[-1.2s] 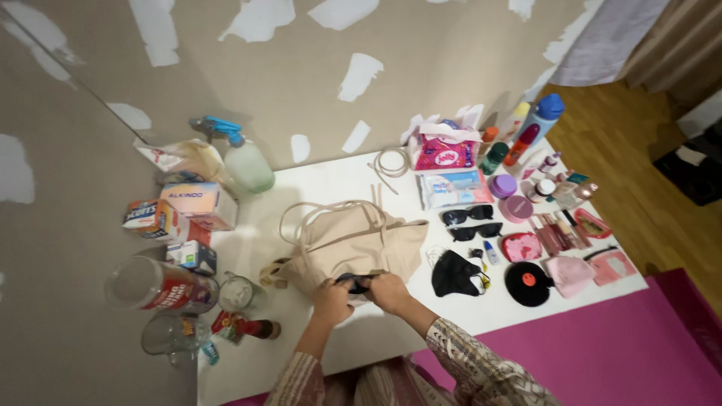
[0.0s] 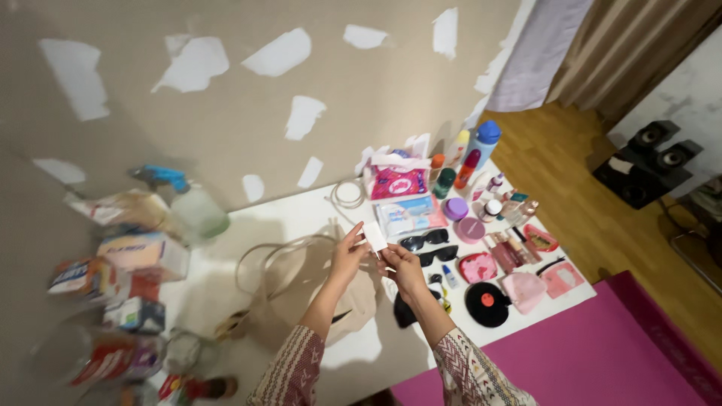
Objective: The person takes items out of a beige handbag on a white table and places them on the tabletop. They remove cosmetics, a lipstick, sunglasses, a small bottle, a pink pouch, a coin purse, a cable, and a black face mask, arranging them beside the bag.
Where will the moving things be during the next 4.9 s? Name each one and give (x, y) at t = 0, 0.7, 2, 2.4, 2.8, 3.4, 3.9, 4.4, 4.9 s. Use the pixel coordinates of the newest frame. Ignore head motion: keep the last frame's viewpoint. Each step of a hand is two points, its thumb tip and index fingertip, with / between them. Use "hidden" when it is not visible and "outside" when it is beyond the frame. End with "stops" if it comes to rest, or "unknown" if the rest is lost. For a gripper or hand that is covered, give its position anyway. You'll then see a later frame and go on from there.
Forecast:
beige handbag: (316, 291) (316, 291) (322, 291) (329, 290) (323, 292) (316, 299) (319, 310) (306, 300) (314, 281)
white charger plug: (375, 236) (370, 207) stops
left hand: (367, 244)/(362, 223) (366, 213)/(370, 208) (285, 325)/(275, 320) (301, 321)/(293, 339) (290, 322)/(295, 343) (269, 315)/(276, 332) (258, 321)/(231, 333) (221, 300)/(210, 293) (279, 334)/(272, 330)
right hand: (386, 251)/(380, 249) (375, 219)/(380, 216) (307, 333)/(316, 328) (316, 320)/(320, 323) (318, 319)/(335, 325) (346, 296)/(355, 293) (382, 274)/(381, 257) (375, 234)/(374, 228) (337, 195)/(338, 190)

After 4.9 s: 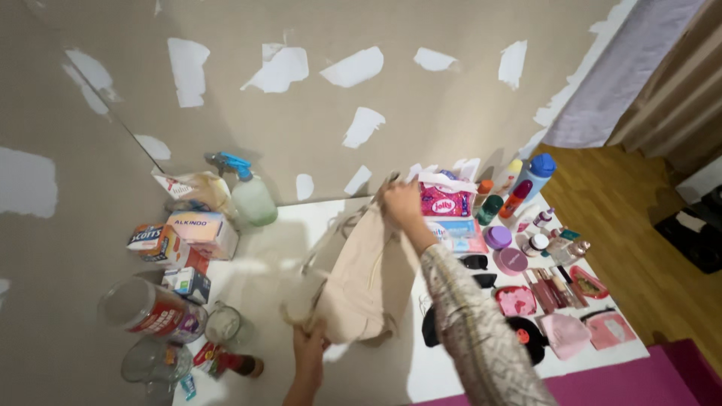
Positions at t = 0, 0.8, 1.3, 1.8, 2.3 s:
beige handbag: (359, 276) (376, 278) (384, 276) stops
left hand: (320, 320)/(313, 316) (368, 309)/(351, 284) (413, 274)/(404, 261) (489, 247)/(493, 233) (477, 241)/(480, 230)
right hand: (389, 201)/(390, 196) (391, 293)/(401, 279) (488, 293)/(488, 286) (596, 288)/(584, 277) (587, 288)/(574, 275)

